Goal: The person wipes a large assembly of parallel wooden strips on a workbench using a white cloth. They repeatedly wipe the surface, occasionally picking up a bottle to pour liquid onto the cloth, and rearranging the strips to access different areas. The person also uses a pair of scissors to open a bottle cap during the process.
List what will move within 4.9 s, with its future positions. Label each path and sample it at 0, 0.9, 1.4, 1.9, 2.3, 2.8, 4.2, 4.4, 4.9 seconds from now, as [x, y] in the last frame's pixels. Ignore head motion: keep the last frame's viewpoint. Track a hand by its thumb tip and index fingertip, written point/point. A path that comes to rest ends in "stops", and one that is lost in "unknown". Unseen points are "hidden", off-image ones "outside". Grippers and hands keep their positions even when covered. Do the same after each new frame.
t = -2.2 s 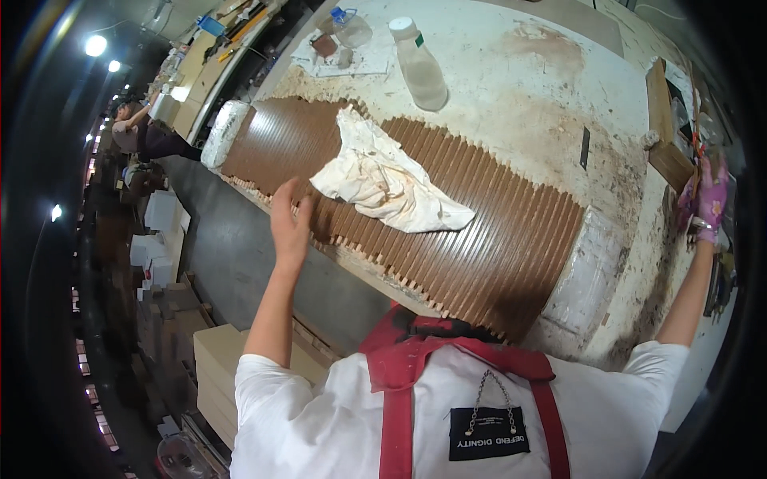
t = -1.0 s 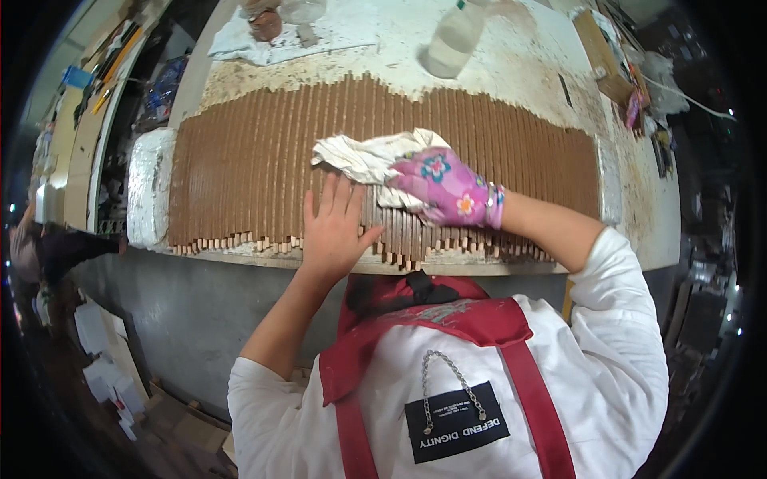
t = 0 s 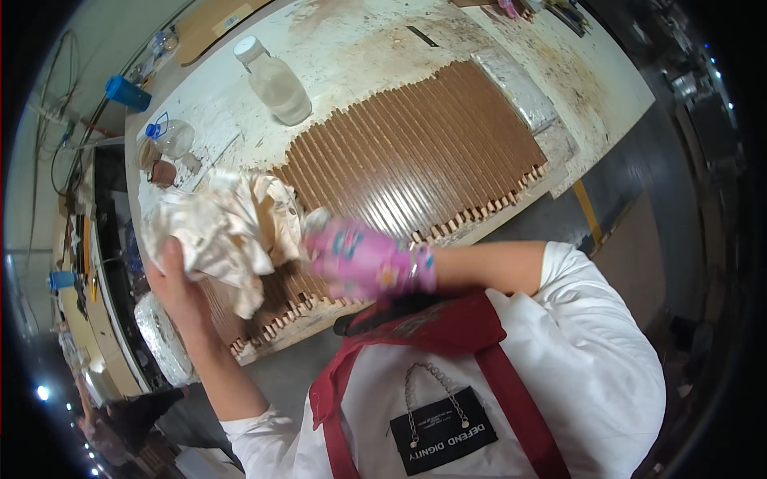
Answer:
stained white cloth: [228, 230] [266, 197] [196, 123] [201, 212] [223, 193] [343, 198] [142, 157] [117, 258] [231, 279]
left hand: [180, 234]/[182, 214] [275, 188]/[274, 173] [193, 113]/[188, 105] [167, 200]/[199, 168] [106, 242]/[113, 216] [206, 255]/[204, 242] [41, 146]/[48, 131] [88, 321]/[75, 309] [253, 348]/[228, 336]
right hand: [331, 286]/[310, 257] [327, 315]/[297, 299] [321, 317]/[292, 290] [290, 191]/[284, 129] [406, 103]/[392, 90] [472, 148]/[468, 139] outside [464, 103]/[321, 4] [185, 200]/[153, 200]

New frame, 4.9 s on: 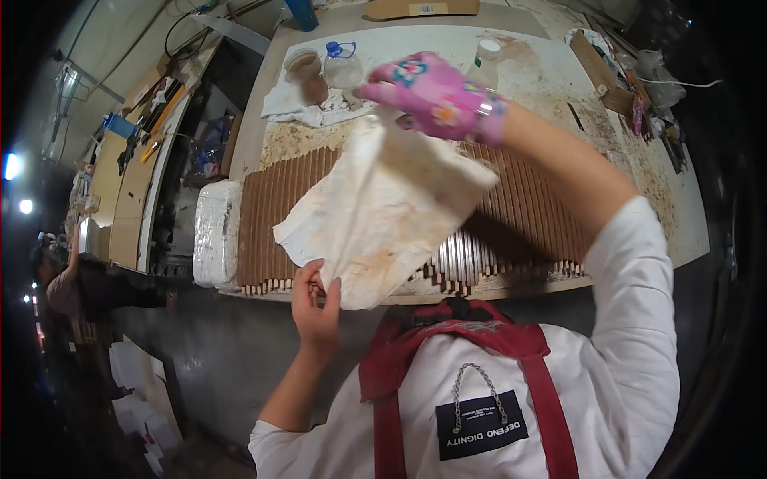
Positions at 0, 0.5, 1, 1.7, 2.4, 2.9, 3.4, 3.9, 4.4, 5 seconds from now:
stained white cloth: [381, 210] [352, 221] [311, 180] [446, 181] [438, 143] [441, 174] [426, 211] [506, 191] [532, 147] [556, 176]
clear plastic bottle with white cap: [483, 72] [483, 72] [483, 72] [483, 72] [483, 72] [483, 72] [483, 72] [483, 72] [483, 72] [462, 88]
left hand: [339, 287]/[322, 263] [375, 329]/[370, 308] [173, 239]/[169, 227] [345, 230]/[363, 219] [375, 141]/[366, 106] [387, 150]/[396, 137] [375, 134]/[440, 139] [424, 144]/[419, 136] [487, 69]/[504, 78] [478, 99]/[443, 71]
right hand: [394, 118]/[365, 96] [463, 198]/[435, 190] [445, 77]/[429, 67] [510, 82]/[492, 69] [460, 82]/[419, 29] [459, 80]/[437, 66] [506, 152]/[454, 170] [511, 196]/[504, 184] [569, 179]/[564, 161] [582, 180]/[588, 174]

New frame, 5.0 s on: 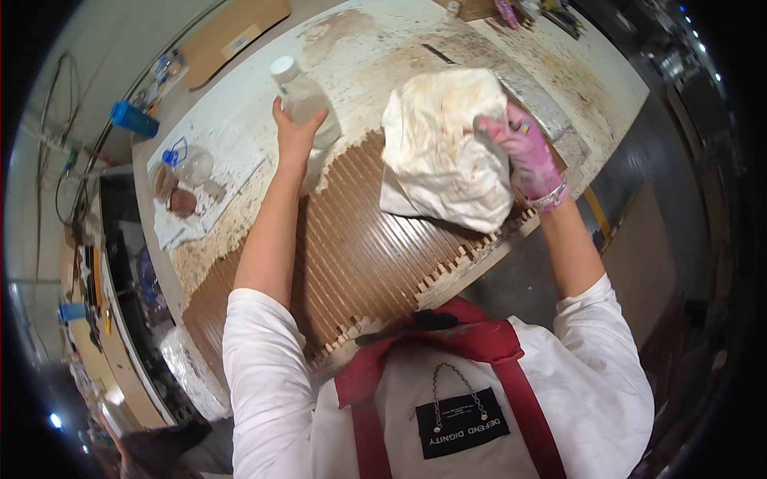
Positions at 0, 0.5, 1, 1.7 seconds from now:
stained white cloth: [446, 150] [406, 182] [401, 179] [411, 193]
clear plastic bottle with white cap: [307, 104] [288, 104] [259, 191] [380, 247]
left hand: [326, 109]/[280, 100] [300, 105]/[266, 95] [277, 210]/[237, 158] [360, 272]/[361, 220]
right hand: [479, 137]/[484, 126] [426, 197]/[419, 205] [432, 220]/[428, 194] [450, 163]/[416, 160]

